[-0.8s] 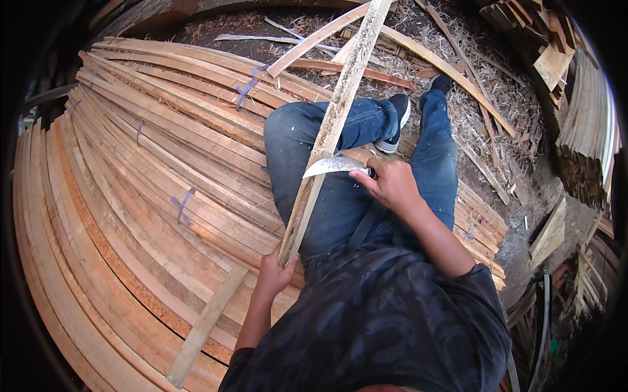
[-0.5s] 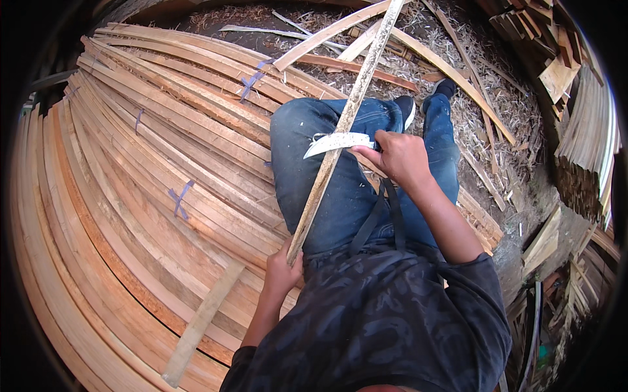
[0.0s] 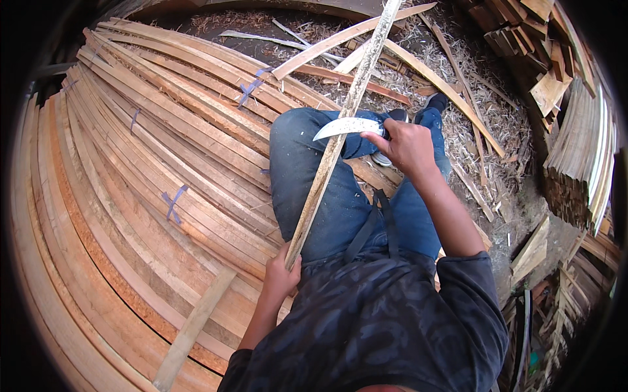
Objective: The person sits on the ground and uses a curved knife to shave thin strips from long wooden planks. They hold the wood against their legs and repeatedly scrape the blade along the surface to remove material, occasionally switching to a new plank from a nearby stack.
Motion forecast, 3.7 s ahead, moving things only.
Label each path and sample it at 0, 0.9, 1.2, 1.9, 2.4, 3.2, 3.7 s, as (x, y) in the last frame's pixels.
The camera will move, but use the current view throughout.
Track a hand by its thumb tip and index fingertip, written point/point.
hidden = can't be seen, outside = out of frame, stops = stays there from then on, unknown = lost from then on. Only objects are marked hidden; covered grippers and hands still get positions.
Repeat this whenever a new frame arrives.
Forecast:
long pale wooden plank: (341, 129) (341, 118) (349, 115) (341, 106) (331, 93) (358, 129) (355, 119)
curved knife: (359, 125) (358, 115) (416, 43) (389, 56) (370, 52) (380, 138) (371, 116)
left hand: (299, 257)/(294, 242) (299, 253)/(293, 240) (298, 251)/(293, 239) (291, 253)/(287, 243) (288, 255)/(284, 251) (285, 294)/(281, 288) (292, 290)/(288, 284)
right hand: (362, 138)/(393, 139) (364, 120)/(391, 122) (416, 57)/(429, 78) (391, 66)/(415, 78) (373, 60)/(398, 69) (387, 143)/(409, 149) (381, 121)/(404, 123)

